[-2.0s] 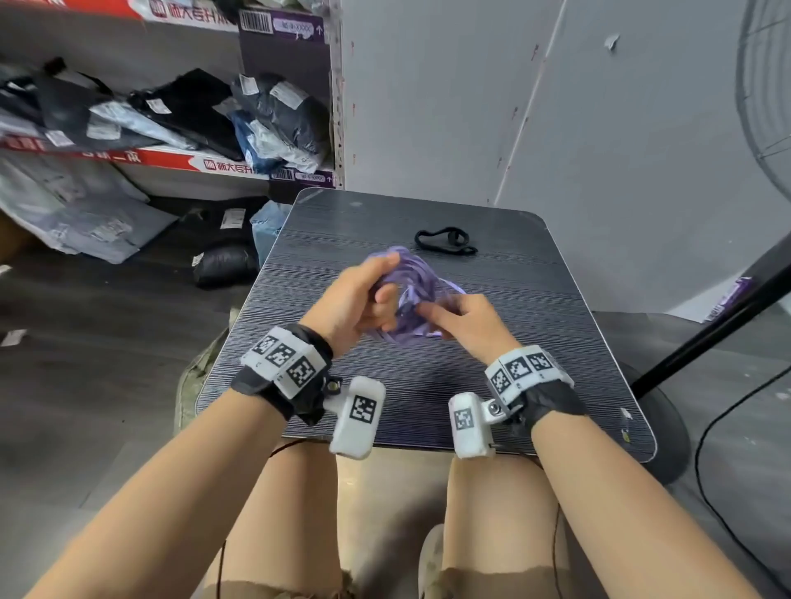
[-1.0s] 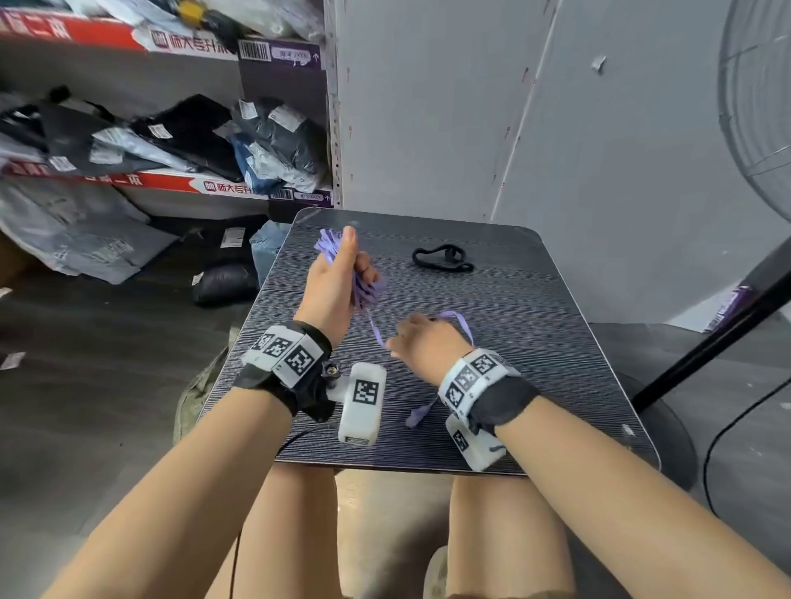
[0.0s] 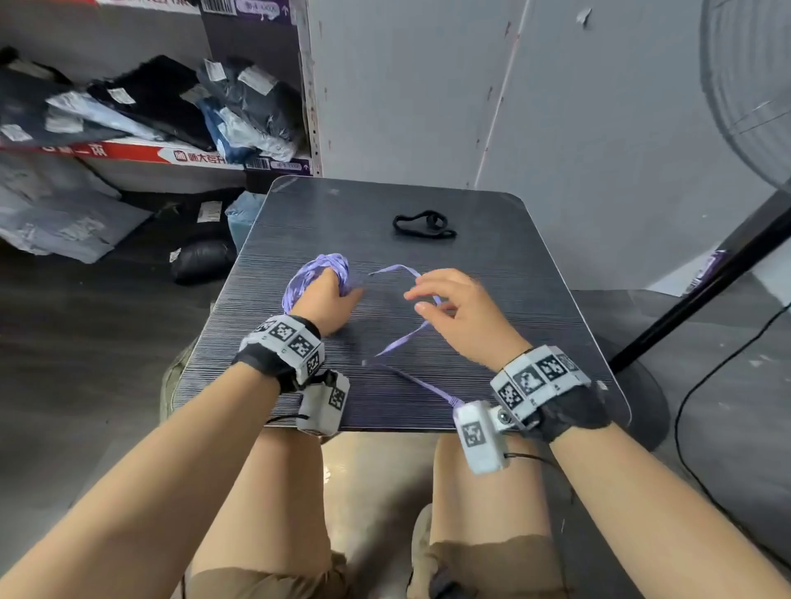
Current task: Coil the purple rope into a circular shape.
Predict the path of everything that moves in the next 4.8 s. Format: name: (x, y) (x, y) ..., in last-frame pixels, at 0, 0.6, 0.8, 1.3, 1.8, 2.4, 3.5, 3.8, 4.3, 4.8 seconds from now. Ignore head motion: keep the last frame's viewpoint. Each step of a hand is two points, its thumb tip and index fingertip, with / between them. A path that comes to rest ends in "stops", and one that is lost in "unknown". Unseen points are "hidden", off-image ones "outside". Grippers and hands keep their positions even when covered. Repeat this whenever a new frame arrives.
purple rope: (316, 280) (318, 293) (314, 293) (315, 296) (315, 297) (330, 288) (377, 260) (346, 225) (337, 236) (350, 253)
left hand: (360, 286)/(339, 296) (359, 293)/(339, 309) (355, 294)/(336, 310) (356, 297)/(337, 310) (358, 299)/(338, 311) (359, 284)/(334, 302) (378, 219)/(367, 266) (390, 224)/(371, 235) (397, 238)/(365, 245) (399, 258)/(365, 271)
right hand: (418, 303)/(403, 297) (455, 358)/(441, 317) (460, 349)/(465, 349) (444, 289)/(441, 279) (385, 304)/(384, 261) (393, 280)/(388, 282) (421, 286)/(406, 293) (416, 311)/(377, 288) (375, 320)/(393, 303) (372, 296)/(394, 286)

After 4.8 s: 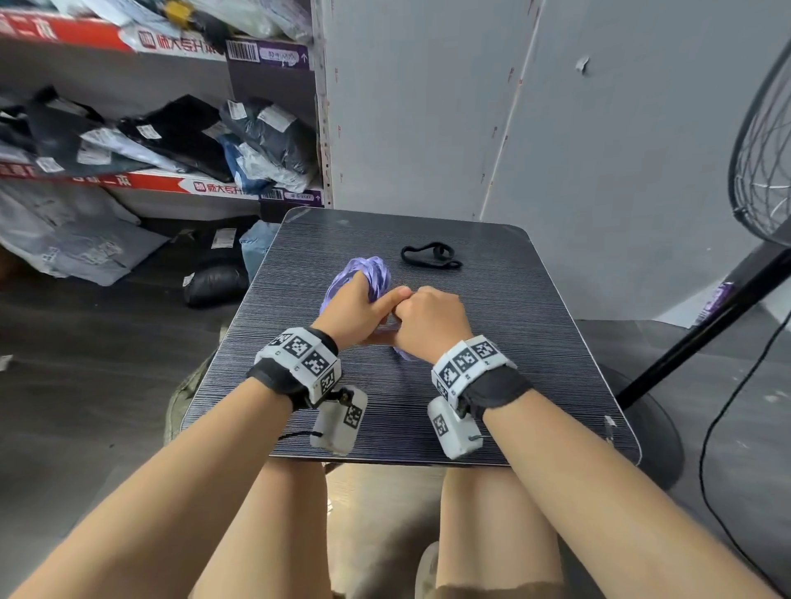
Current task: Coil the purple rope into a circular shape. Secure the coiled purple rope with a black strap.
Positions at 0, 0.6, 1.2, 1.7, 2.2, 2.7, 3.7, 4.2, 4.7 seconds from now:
purple rope: (358, 283) (366, 338) (375, 329) (402, 277) (462, 272) (477, 280) (421, 357) (413, 356) (418, 363)
black strap: (431, 256) (431, 256) (431, 256) (431, 256) (436, 248) (445, 253) (357, 324) (364, 305) (379, 299)
left hand: (406, 288)/(373, 300) (387, 332)/(377, 339) (374, 286)/(361, 320) (402, 259)/(402, 269) (421, 246)/(432, 247) (436, 260)/(435, 261) (340, 298)/(357, 296) (340, 298)/(339, 265) (370, 309)/(364, 289)
right hand: (379, 324)/(401, 314) (416, 334)/(422, 346) (375, 312)/(366, 282) (413, 269)/(409, 273) (462, 262)/(475, 263) (477, 265)/(484, 270) (428, 338)/(437, 346) (422, 333)/(427, 341) (425, 345)/(427, 350)

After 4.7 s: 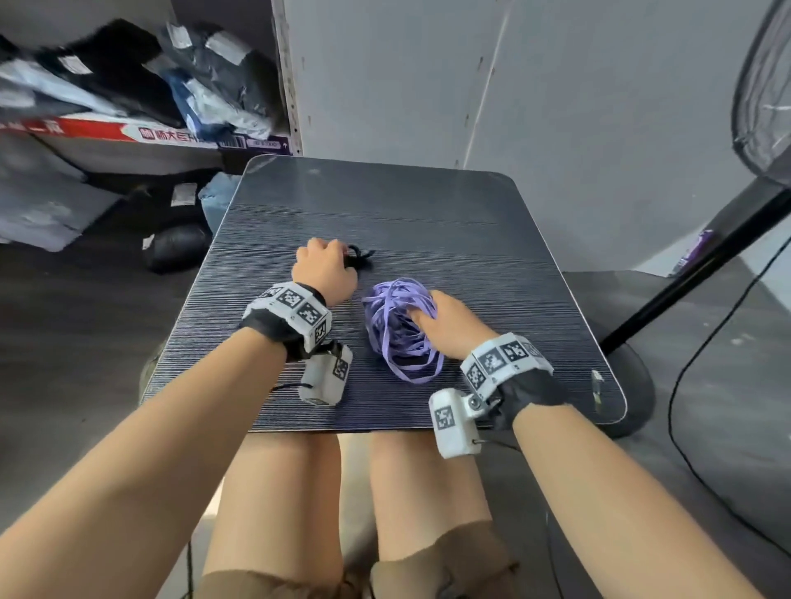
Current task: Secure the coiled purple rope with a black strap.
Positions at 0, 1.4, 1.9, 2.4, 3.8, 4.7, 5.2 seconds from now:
purple rope: (402, 326) (372, 355) (377, 341) (379, 335) (385, 331) (365, 344) (362, 346)
black strap: (357, 258) (363, 294) (362, 291) (370, 285) hidden (364, 284) (357, 288)
left hand: (347, 269)/(341, 247) (351, 299)/(354, 297) (347, 291)/(340, 298) (366, 296)/(351, 298) (384, 274)/(390, 276) (364, 312)/(369, 298) (354, 310)/(360, 301)
right hand: (409, 307)/(411, 311) (378, 325)/(367, 278) (393, 311)/(386, 288) (400, 307)/(390, 288) (396, 301)/(383, 282) (369, 345)/(388, 336) (362, 335)/(380, 329)

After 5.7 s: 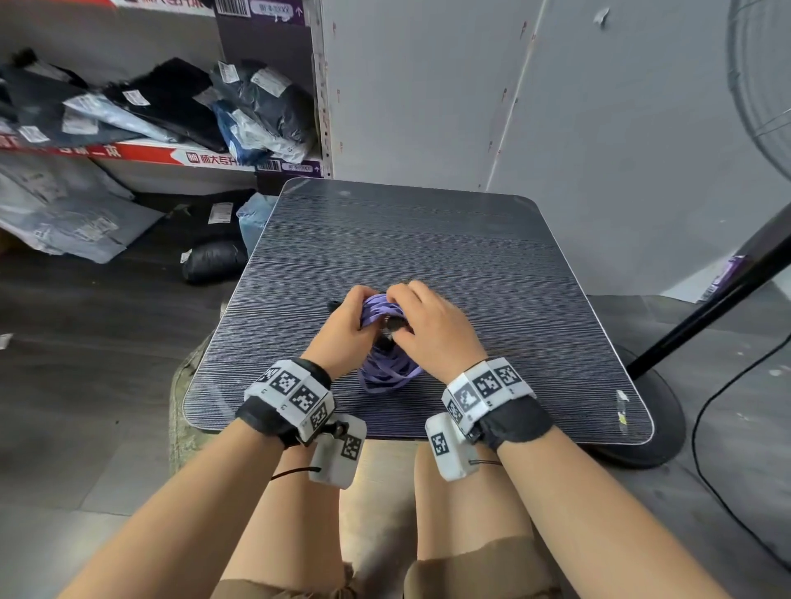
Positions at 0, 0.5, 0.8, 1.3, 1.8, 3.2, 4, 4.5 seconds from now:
purple rope: (388, 345) (399, 349) (399, 355) (403, 360) (403, 360) (394, 346) (397, 342) (403, 349)
black strap: (393, 326) (406, 331) (404, 306) (408, 311) (410, 326) (412, 312) (410, 299) (422, 284)
left hand: (378, 314)/(384, 302) (388, 325)/(387, 305) (394, 328)/(388, 315) (404, 343)/(407, 312) (399, 330)/(402, 313) (400, 325)/(408, 307) (414, 312)/(416, 296) (425, 321)/(425, 302)
right hand: (397, 322)/(389, 299) (412, 296)/(416, 309) (407, 289)/(399, 284) (403, 288)/(403, 278) (402, 294)/(401, 311) (401, 332)/(408, 327) (406, 331)/(395, 287) (411, 274)/(426, 243)

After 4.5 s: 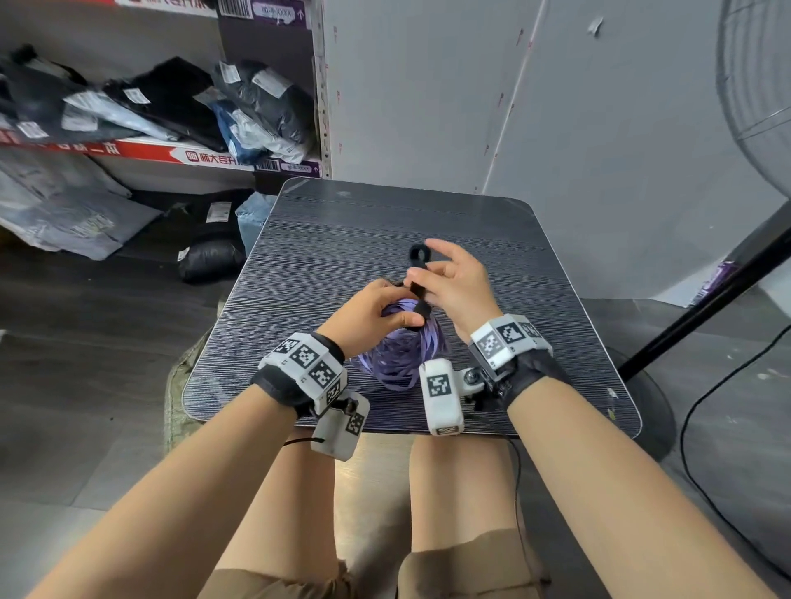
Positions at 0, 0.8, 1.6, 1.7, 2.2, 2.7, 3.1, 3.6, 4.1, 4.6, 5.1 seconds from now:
purple rope: (399, 345) (390, 336) (386, 331) (386, 334) (399, 341) (391, 328) (405, 304) (370, 259) (363, 244) (375, 244) (385, 273)
black strap: (419, 282) (425, 265) (414, 277) (416, 282) (414, 290) (407, 287) (409, 269) (390, 248) (378, 238) (379, 216) (382, 257)
left hand: (422, 317)/(422, 299) (413, 301)/(402, 305) (404, 292)/(383, 292) (403, 293)/(378, 283) (392, 286)/(391, 286) (383, 269)/(394, 252) (389, 248)/(404, 240) (353, 221)/(352, 210) (349, 210)/(348, 198) (358, 212)/(354, 196) (375, 233)/(379, 221)
right hand: (408, 271)/(423, 242) (437, 232)/(441, 236) (412, 255)/(418, 260) (411, 259)/(417, 266) (411, 313)/(427, 307) (407, 311)/(411, 307) (416, 283)/(411, 289) (429, 250)/(426, 239) (416, 264)/(415, 267) (409, 222)/(398, 216) (411, 261)/(397, 261)

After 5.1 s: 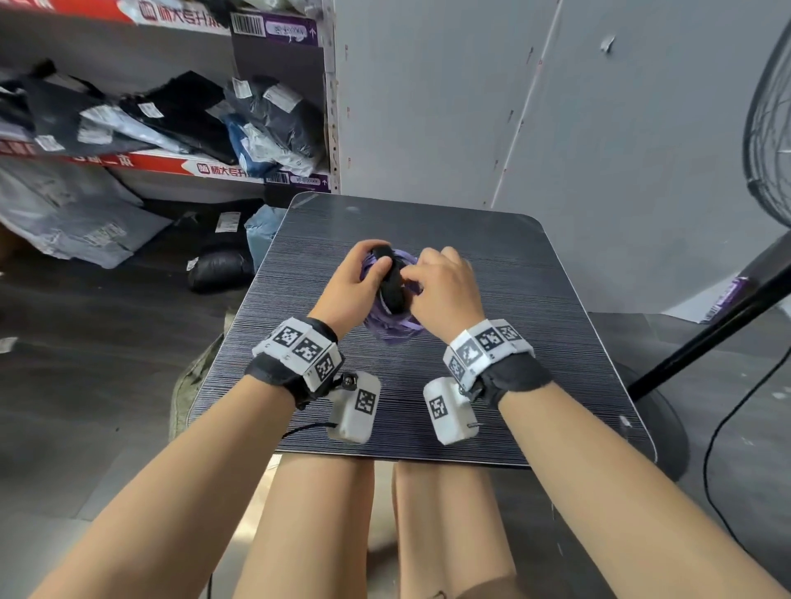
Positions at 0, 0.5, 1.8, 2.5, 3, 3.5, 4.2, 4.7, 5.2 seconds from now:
purple rope: (393, 296) (398, 317) (403, 343) (386, 329) (390, 318) (400, 312) (405, 317) (402, 295) (396, 254)
black strap: (391, 280) (400, 305) (402, 314) (392, 279) (388, 284) (395, 282) (405, 283) (395, 263) (373, 232)
left hand: (384, 257)/(388, 244) (401, 289)/(410, 267) (388, 361)/(395, 343) (390, 300)/(377, 280) (383, 282)/(390, 293) (391, 268)/(394, 274) (416, 290)/(401, 257) (394, 266)/(402, 243) (371, 228)/(372, 210)
right hand: (420, 285)/(405, 285) (423, 256)/(406, 260) (416, 273)/(418, 279) (401, 261)/(409, 256) (398, 310)/(389, 306) (402, 296)/(390, 266) (417, 292)/(394, 250) (408, 288)/(431, 220) (410, 253)/(413, 213)

